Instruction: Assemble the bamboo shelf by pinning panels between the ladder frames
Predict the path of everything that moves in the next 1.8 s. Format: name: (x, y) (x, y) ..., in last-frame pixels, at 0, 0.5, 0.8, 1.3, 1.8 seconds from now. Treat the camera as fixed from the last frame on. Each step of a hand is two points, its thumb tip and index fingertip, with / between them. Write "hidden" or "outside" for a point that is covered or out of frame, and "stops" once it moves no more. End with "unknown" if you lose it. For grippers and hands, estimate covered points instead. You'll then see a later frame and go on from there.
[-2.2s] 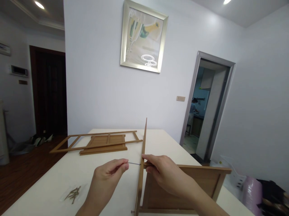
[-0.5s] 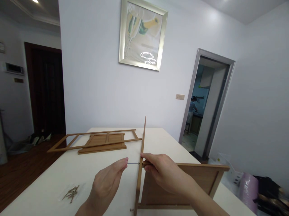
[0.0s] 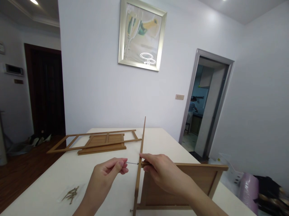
left hand: (123, 160)/(127, 160) (126, 164)/(127, 162) (126, 157)/(127, 159) (123, 170)/(128, 163) (126, 158)/(128, 157)

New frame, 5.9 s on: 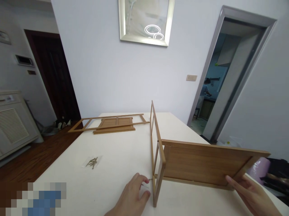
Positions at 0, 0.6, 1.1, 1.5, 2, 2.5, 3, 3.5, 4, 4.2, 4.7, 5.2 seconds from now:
small metal hex key: (145, 182) (145, 184) (144, 179) (143, 177) (142, 171) (145, 176) (149, 179) (149, 177) (146, 176) (145, 180) (145, 177) (147, 176)
bamboo shelf panel: (205, 164) (202, 165) (204, 165) (204, 165) (204, 165) (204, 165) (197, 165) (203, 165) (201, 164) stops
left hand: (144, 191)/(148, 184) (146, 186)/(148, 185) (142, 175)/(144, 180) (140, 174)/(142, 182) (139, 169)/(142, 175) (141, 178)/(144, 179) (146, 178)/(149, 178) (144, 176)/(150, 177) (144, 176)/(148, 172) (143, 180)/(146, 180) (143, 175)/(144, 179) (143, 173)/(146, 179)

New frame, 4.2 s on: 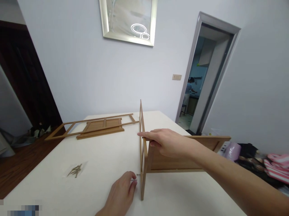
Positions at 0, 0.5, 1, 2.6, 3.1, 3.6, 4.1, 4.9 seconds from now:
left hand: (131, 179)/(135, 179) (132, 174)/(133, 178) (132, 172)/(135, 178) (136, 176)/(140, 178) (136, 175)/(137, 182) (133, 174)/(135, 182) stops

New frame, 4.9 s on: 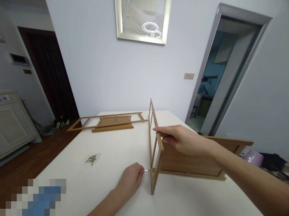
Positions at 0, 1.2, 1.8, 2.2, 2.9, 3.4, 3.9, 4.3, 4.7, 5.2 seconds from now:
small metal hex key: (146, 171) (144, 169) (143, 169) (143, 169) (142, 170) (142, 169) (142, 169) (140, 168) (138, 166) (137, 166)
left hand: (142, 168)/(145, 174) (137, 168)/(142, 171) (139, 168)/(141, 173) (138, 167)/(140, 173) (141, 169)/(140, 177) (141, 165)/(141, 169) (142, 166)/(138, 166) (139, 166)/(139, 165) (138, 166)/(139, 162) (137, 165)/(139, 159)
right hand: (167, 138)/(153, 129) (167, 134)/(153, 126) (167, 135)/(154, 126) (167, 134)/(153, 126) (166, 135)/(153, 126) (166, 135)/(153, 126) (166, 135)/(152, 126) (164, 133)/(149, 124) stops

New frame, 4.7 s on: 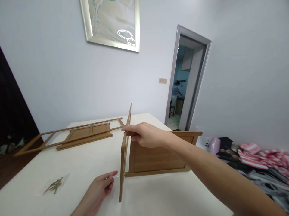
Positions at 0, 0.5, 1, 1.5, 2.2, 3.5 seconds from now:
small metal hex key: (116, 177) (115, 177) (118, 177) (118, 177) (119, 176) (116, 167)
left hand: (116, 177)/(116, 172) (114, 176)/(117, 168) (114, 176)/(114, 178) (115, 177)/(115, 181) (117, 176)/(115, 177) (116, 168)/(116, 172)

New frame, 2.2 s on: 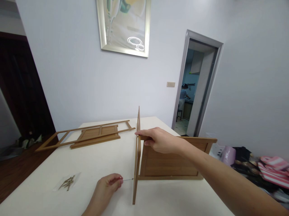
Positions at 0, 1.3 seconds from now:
small metal hex key: (126, 180) (125, 170)
left hand: (125, 179)/(123, 181) (125, 172)/(124, 176)
right hand: (148, 142)/(135, 133) (142, 146)/(130, 138)

